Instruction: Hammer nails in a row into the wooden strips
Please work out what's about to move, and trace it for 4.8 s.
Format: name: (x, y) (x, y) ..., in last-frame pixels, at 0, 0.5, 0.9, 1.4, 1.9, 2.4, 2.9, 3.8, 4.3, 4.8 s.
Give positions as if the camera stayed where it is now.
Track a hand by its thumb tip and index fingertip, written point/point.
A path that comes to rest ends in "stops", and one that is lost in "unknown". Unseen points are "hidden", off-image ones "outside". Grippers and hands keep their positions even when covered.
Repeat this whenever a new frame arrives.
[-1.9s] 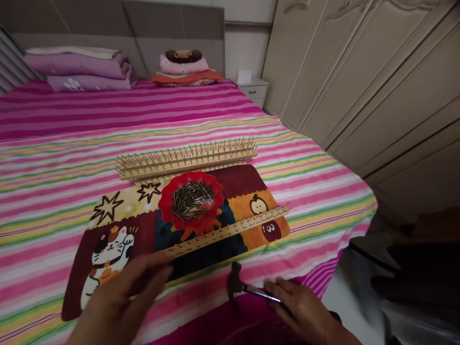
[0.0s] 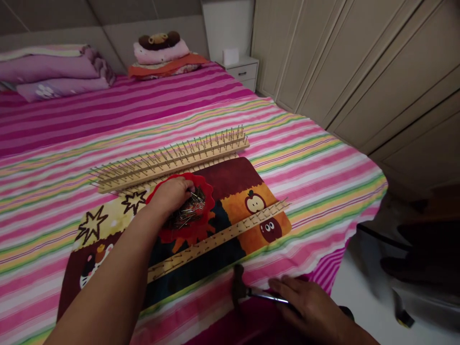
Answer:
claw hammer with black grip: (270, 297) (269, 296) (266, 297) (264, 297) (264, 298) (265, 299) (223, 337) outside (274, 304) (271, 300)
thin metal nail: (193, 194) (175, 201) (121, 266) (132, 266) (123, 304) (148, 276) (151, 276) (149, 278) hidden hidden
left hand: (189, 194)/(193, 194) (174, 205)/(172, 207) (113, 272)/(109, 281) (125, 272)/(124, 278) (114, 312)/(116, 295) (146, 283)/(148, 275) (147, 284)/(153, 277) (147, 287)/(153, 280) (121, 275)/(128, 264) (160, 225)/(165, 227)
right hand: (284, 300)/(265, 285) (282, 300)/(264, 285) (278, 302)/(266, 287) (275, 304)/(264, 286) (275, 306)/(263, 288) (276, 306)/(264, 287) outside/(214, 317) outside/(219, 327) (285, 310)/(269, 300) (283, 302)/(266, 289)

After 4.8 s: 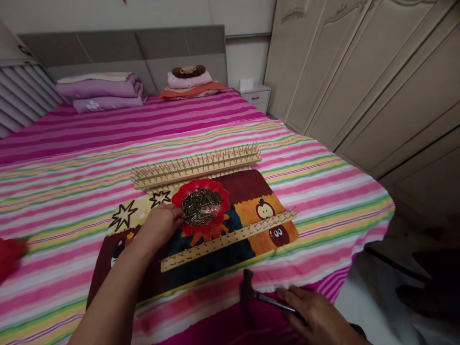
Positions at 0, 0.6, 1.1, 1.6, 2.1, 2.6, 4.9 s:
left hand: (182, 219)/(185, 222) (183, 210)/(188, 206) (175, 206)/(179, 206) (175, 205)/(181, 203) (180, 206)/(185, 206) (184, 214)/(191, 217) (190, 210)/(196, 204)

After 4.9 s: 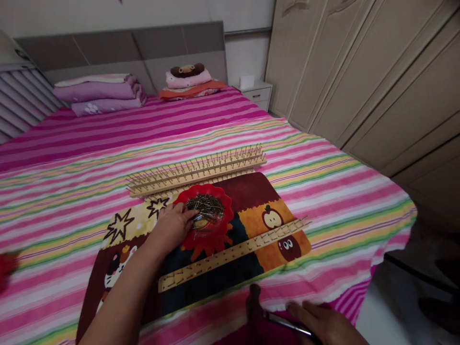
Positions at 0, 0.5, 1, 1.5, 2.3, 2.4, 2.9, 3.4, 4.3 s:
thin metal nail: hidden hidden hidden (198, 225) (201, 226) (200, 223) (194, 220) (191, 218) (179, 225)
left hand: (190, 220)/(197, 212) (184, 216)/(192, 212) (195, 223)/(194, 224) (198, 227)/(193, 226) (209, 221)/(203, 224) (207, 218)/(202, 222) (198, 214)/(190, 214) (193, 217)/(182, 220) (177, 222)/(167, 223)

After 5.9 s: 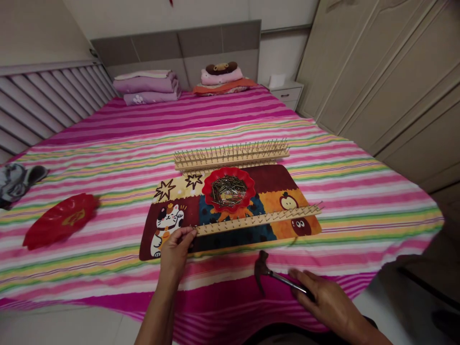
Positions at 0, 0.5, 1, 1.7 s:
claw hammer with black grip: (289, 282) (290, 282) (258, 280) (219, 257)
right hand: (298, 286)/(287, 271) (299, 286)/(286, 272) (265, 289)/(249, 267) (226, 264)/(209, 247)

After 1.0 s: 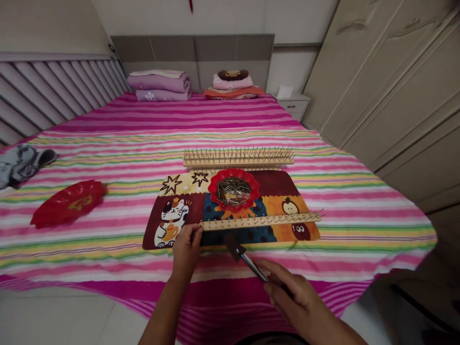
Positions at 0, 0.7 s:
claw hammer with black grip: (260, 274) (225, 248)
right hand: (266, 283)/(252, 262) (232, 255)/(216, 238)

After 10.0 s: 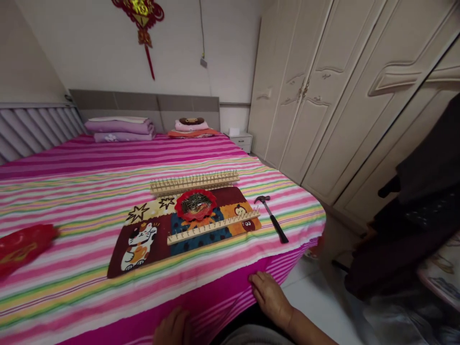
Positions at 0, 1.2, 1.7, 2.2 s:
right hand: (256, 288)/(248, 284) (264, 298)/(264, 298) (254, 274)/(241, 263) (274, 180)/(292, 149)

